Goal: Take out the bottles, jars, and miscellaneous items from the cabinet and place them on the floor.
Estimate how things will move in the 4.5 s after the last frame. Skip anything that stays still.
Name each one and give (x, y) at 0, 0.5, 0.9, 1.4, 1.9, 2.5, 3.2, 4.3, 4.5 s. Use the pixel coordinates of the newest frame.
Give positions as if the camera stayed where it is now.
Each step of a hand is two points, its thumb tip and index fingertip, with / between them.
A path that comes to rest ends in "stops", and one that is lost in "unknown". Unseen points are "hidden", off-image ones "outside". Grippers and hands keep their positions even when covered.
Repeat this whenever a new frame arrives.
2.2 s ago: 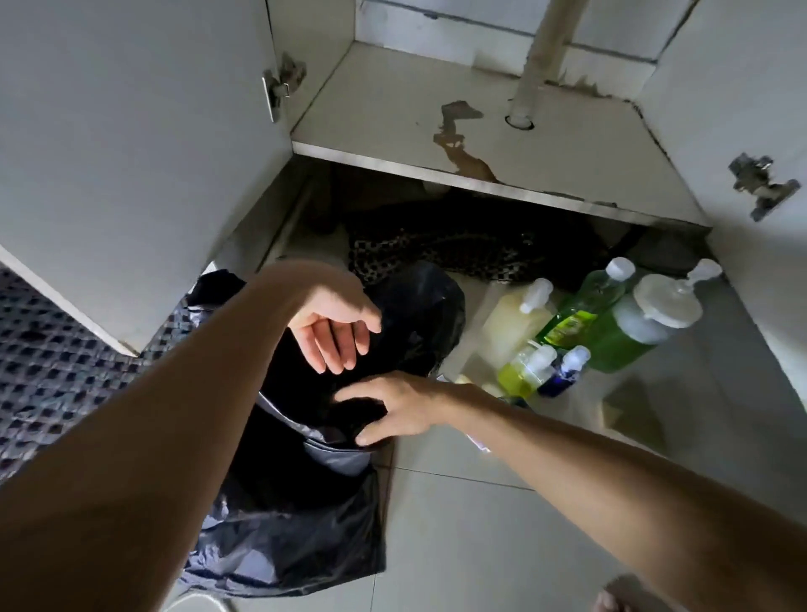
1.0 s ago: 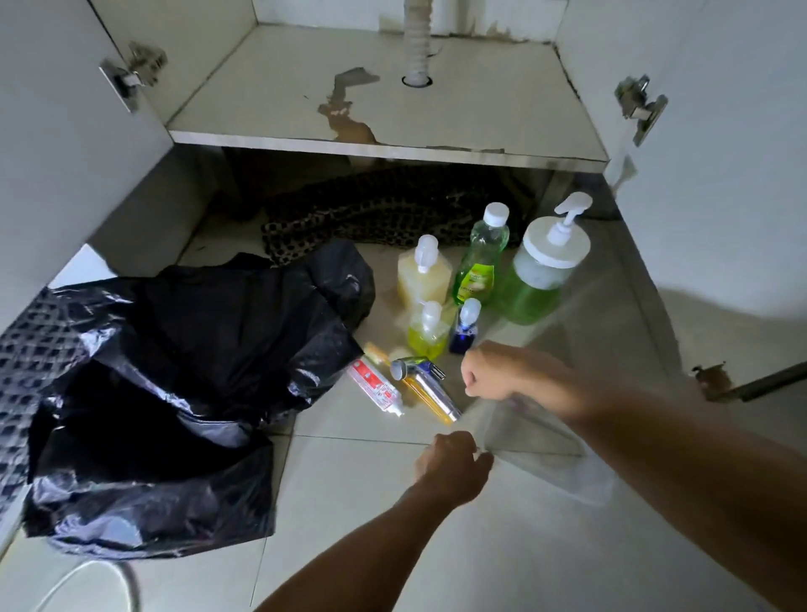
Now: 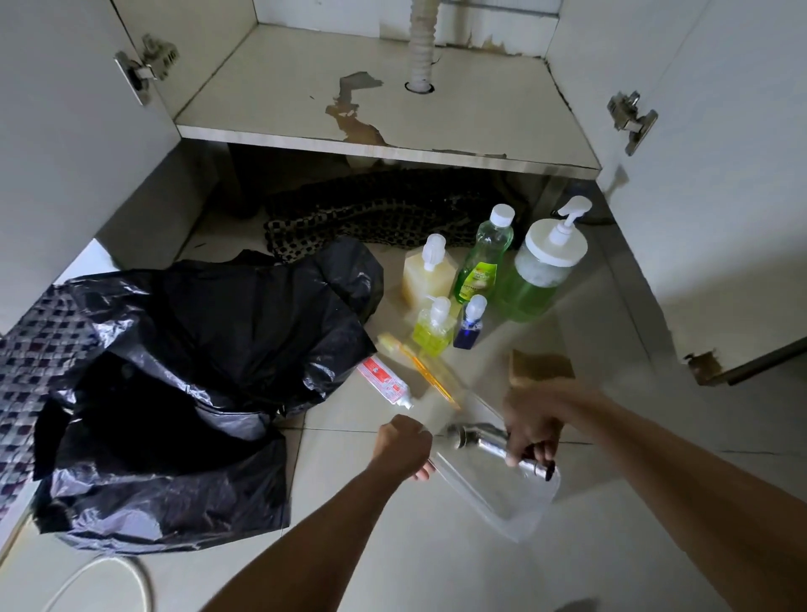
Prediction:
clear plastic container: (494, 473) (493, 478) (479, 488) (478, 496) (472, 504) (481, 486) (488, 496) (482, 502) (490, 497)
chrome sprayer head: (498, 447) (481, 487) stops
red and white toothpaste tube: (383, 379) (383, 379) (383, 379) (385, 391) (390, 382) (425, 351) (498, 502) stops
yellow toothbrush: (422, 371) (422, 371) (422, 371) (386, 375) (393, 367) (418, 349) (485, 443) (501, 477) (494, 494)
left hand: (420, 436)/(430, 453) (419, 454)/(432, 455) (418, 454)/(436, 464) (419, 459)/(432, 470) (415, 457)/(426, 475) (409, 463)/(421, 481) (412, 467)/(432, 487) (410, 466)/(429, 482) (409, 465)/(429, 481)
right hand: (508, 458)/(528, 454) (490, 415)/(493, 419) (392, 386)/(411, 369) (421, 387)/(421, 367) (401, 398)/(419, 379) (444, 372)/(449, 372) (507, 457)/(509, 462) (499, 490)/(492, 473) (492, 477)/(492, 466)

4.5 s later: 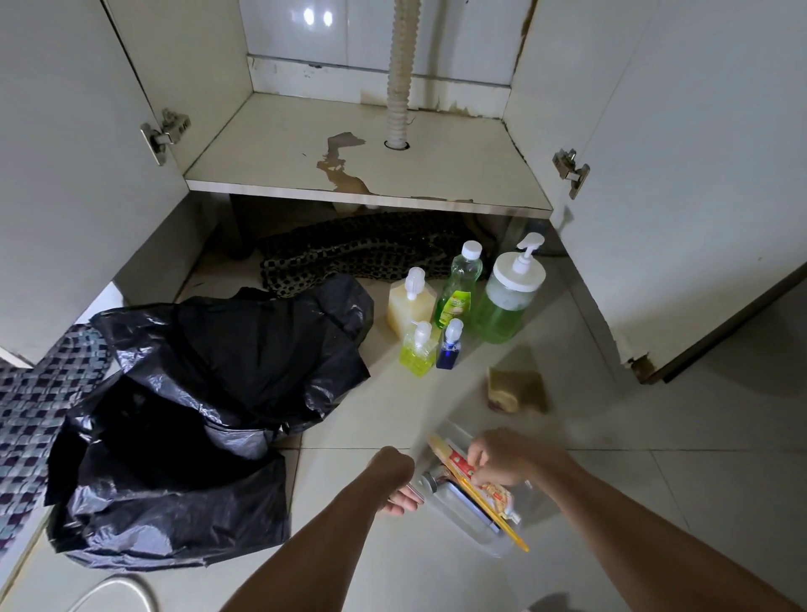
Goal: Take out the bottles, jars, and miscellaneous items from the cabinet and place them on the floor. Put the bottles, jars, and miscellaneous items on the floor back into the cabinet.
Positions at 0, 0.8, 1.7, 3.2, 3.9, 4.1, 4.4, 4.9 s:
clear plastic container: (474, 495) (409, 448) hidden outside outside outside outside hidden
chrome sprayer head: (464, 501) (404, 458) hidden outside outside outside hidden hidden
red and white toothpaste tube: (485, 485) (416, 410) hidden outside outside outside outside hidden
yellow toothbrush: (479, 496) (425, 443) hidden outside outside outside outside hidden
left hand: (401, 474)/(420, 488) (345, 441)/(347, 454) unknown
right hand: (476, 479)/(476, 471) (450, 414)/(435, 419) unknown

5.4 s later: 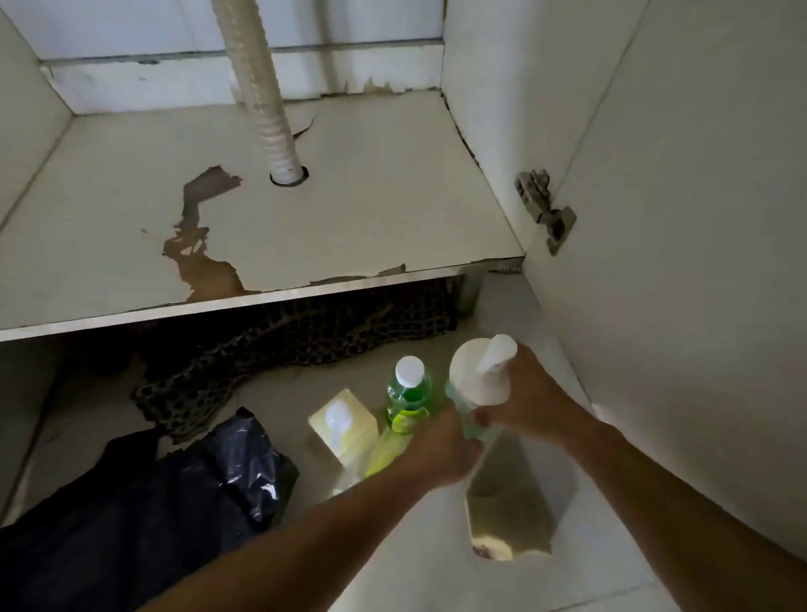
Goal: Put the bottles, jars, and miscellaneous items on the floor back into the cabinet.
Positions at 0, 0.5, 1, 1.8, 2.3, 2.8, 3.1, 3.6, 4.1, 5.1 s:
large pump bottle of green soap: (478, 389) (498, 382) (478, 252) (456, 140) (465, 98) (455, 106) stops
green dish soap bottle with white cap: (407, 397) (407, 397) (407, 397) (407, 397) (407, 397) (407, 397) (407, 397) (407, 397) (402, 410) (426, 191)
cream square pump bottle: (343, 427) (343, 427) (343, 427) (343, 427) (343, 427) (343, 427) (343, 427) (353, 427) (355, 430) (338, 237)
left hand: (471, 437)/(472, 428) (471, 427)/(468, 384) (485, 290)/(424, 204) (459, 192)/(424, 133) (453, 153)/(447, 104) (409, 170)/(408, 133) (392, 278)/(403, 273) (356, 447)/(337, 395) (355, 416)/(335, 391) (339, 198)/(322, 158)
right hand: (463, 423)/(483, 349) (474, 378)/(483, 314) (449, 216)/(486, 187) (446, 110)/(472, 82) (468, 64)/(486, 36) (444, 108)/(460, 55) (467, 257)/(448, 238) (420, 420)/(415, 369) (402, 431)/(401, 386) (408, 152)/(432, 103)

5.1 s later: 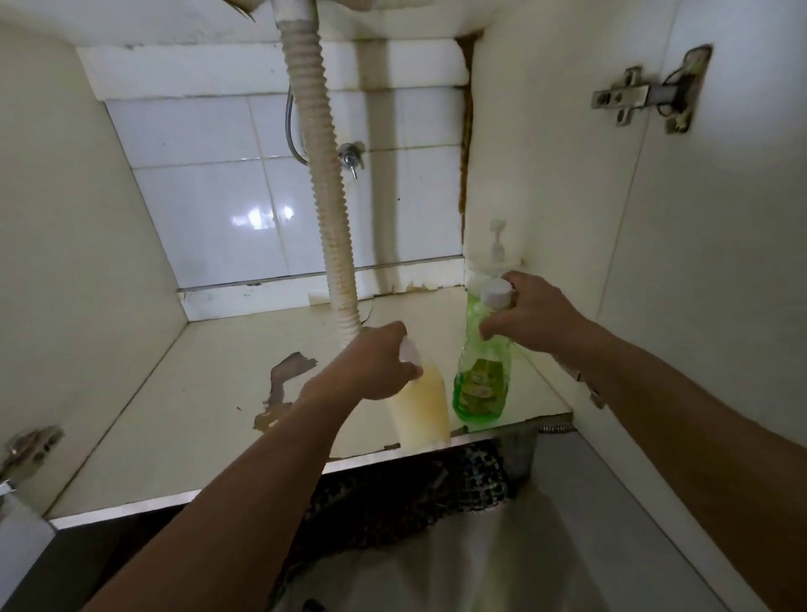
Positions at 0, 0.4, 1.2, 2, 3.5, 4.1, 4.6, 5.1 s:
green dish soap bottle with white cap: (484, 357) (458, 323) (445, 303) stops
cream square pump bottle: (417, 397) (413, 341) (412, 329) (412, 319) stops
small yellow pump bottle: outside outside outside outside (397, 445) (340, 359) (342, 350) (342, 347)
small blue pump bottle: outside outside outside outside (487, 467) (376, 355) (371, 344) (373, 343)
left hand: (426, 366)/(408, 339) (419, 315)/(409, 292) (416, 300)/(407, 270) outside/(442, 579) (392, 451)/(386, 429) (344, 354)/(333, 330) (348, 349)/(325, 318) (427, 391)/(407, 354)
right hand: (473, 331)/(484, 300) (448, 298)/(451, 274) (444, 249)/(455, 222) outside/(507, 576) (486, 471)/(490, 441) (376, 349)/(368, 323) (386, 329)/(375, 297) (464, 397)/(465, 390)

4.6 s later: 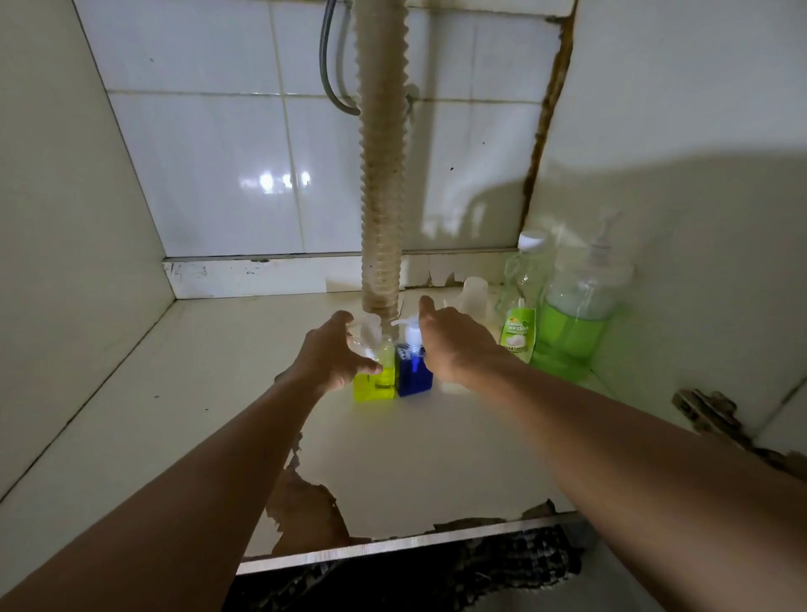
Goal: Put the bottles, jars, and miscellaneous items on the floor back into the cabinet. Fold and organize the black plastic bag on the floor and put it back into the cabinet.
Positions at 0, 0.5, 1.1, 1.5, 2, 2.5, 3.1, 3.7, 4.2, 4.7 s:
brown worn sponge: hidden hidden outside outside (595, 463) (575, 430) (589, 430) stops
left hand: (385, 371)/(353, 322) (510, 459)/(478, 396) (542, 605)/(498, 505) (524, 610)/(489, 509) outside/(470, 523) outside/(485, 503) outside outside unknown
right hand: (439, 347)/(425, 301) (567, 475)/(571, 466) outside outside (623, 496)/(614, 420) (580, 447)/(579, 405) outside outside unknown

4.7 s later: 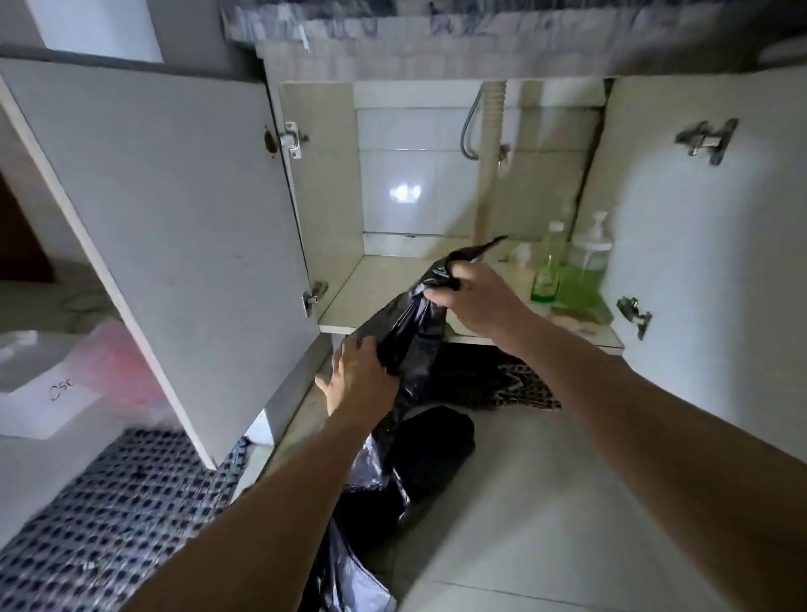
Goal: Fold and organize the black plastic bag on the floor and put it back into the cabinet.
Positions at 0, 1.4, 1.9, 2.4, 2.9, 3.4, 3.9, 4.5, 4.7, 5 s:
black plastic bag: (403, 353) (554, 454) (531, 417) (496, 439) (445, 471) (447, 435) (472, 451) (561, 495) (568, 472) (567, 392)
left hand: (391, 374)/(382, 352) (536, 397)/(572, 383) (464, 379)/(487, 340) (476, 397)/(468, 368) (462, 386)/(460, 365) (511, 387)/(522, 382) (492, 381)/(507, 353) (454, 381)/(458, 363) (477, 360)/(473, 352) (496, 294)/(496, 288)
right hand: (426, 290)/(432, 300) (580, 400)/(571, 328) (562, 362)/(561, 350) (545, 391)/(520, 383) (515, 446)/(509, 420) (531, 408)/(499, 373) (540, 429)/(524, 391) (617, 443)/(605, 403) (630, 393)/(641, 380) (648, 313)/(646, 301)

